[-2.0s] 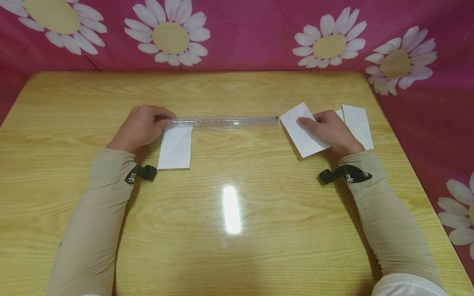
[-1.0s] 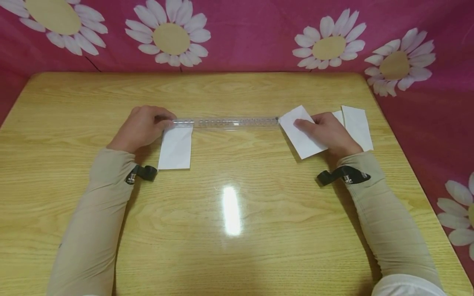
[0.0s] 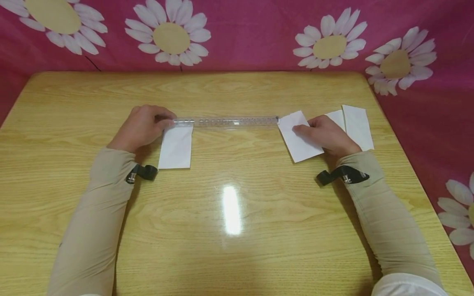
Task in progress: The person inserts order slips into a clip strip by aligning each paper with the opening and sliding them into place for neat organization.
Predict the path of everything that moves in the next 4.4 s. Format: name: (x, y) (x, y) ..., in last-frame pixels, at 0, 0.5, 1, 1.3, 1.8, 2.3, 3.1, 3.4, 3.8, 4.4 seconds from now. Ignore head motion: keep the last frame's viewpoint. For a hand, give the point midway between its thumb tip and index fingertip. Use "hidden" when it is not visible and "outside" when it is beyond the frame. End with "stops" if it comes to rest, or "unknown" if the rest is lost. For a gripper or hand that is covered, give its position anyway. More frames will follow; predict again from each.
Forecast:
white paper order slip: (299, 136) (297, 137) (294, 138) (293, 138) (291, 139) (289, 139) (286, 139) (285, 139) stops
right hand: (296, 134) (295, 134) (292, 137) (291, 137) (288, 137) (286, 138) (288, 138) (287, 137) (288, 133) (285, 137)

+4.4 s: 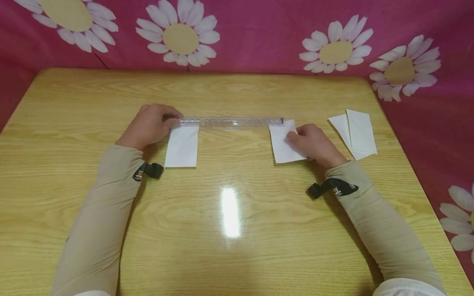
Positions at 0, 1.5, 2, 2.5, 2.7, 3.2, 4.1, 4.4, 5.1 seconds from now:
white paper order slip: (287, 141) (280, 141) (278, 140) (277, 141) (276, 141) (275, 140) (272, 140) stops
right hand: (289, 139) (284, 142) (282, 142) (282, 142) (281, 142) (280, 141) (278, 141) stops

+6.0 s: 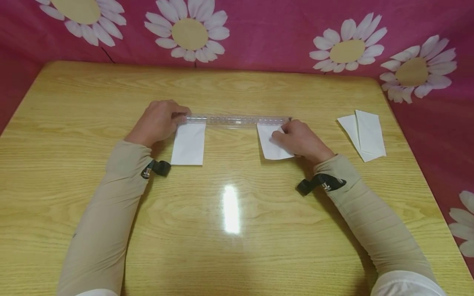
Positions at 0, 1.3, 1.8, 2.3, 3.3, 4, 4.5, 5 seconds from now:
white paper order slip: (275, 139) (270, 140) (270, 140) (269, 140) (268, 139) (265, 139) stops
right hand: (281, 140) (277, 140) (275, 140) (274, 140) (271, 141) (268, 141) stops

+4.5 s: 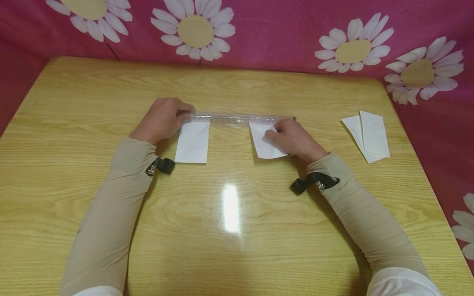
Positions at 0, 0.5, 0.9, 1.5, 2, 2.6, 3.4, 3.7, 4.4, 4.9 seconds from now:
white paper order slip: (267, 138) (266, 138) (266, 138) (264, 138) (263, 138) (260, 137) (258, 137) stops
right hand: (271, 140) (269, 140) (269, 140) (268, 140) (266, 140) (265, 139) (262, 139) stops

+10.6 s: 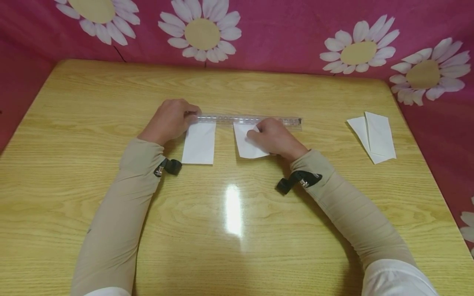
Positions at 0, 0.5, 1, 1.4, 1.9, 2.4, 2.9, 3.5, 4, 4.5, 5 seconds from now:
white paper order slip: (250, 138) (250, 138) (249, 138) (247, 137) (246, 137) (244, 137) (244, 137) (241, 138) stops
right hand: (254, 140) (254, 139) (252, 140) (251, 139) (250, 140) (248, 139) (247, 140) (245, 139) stops

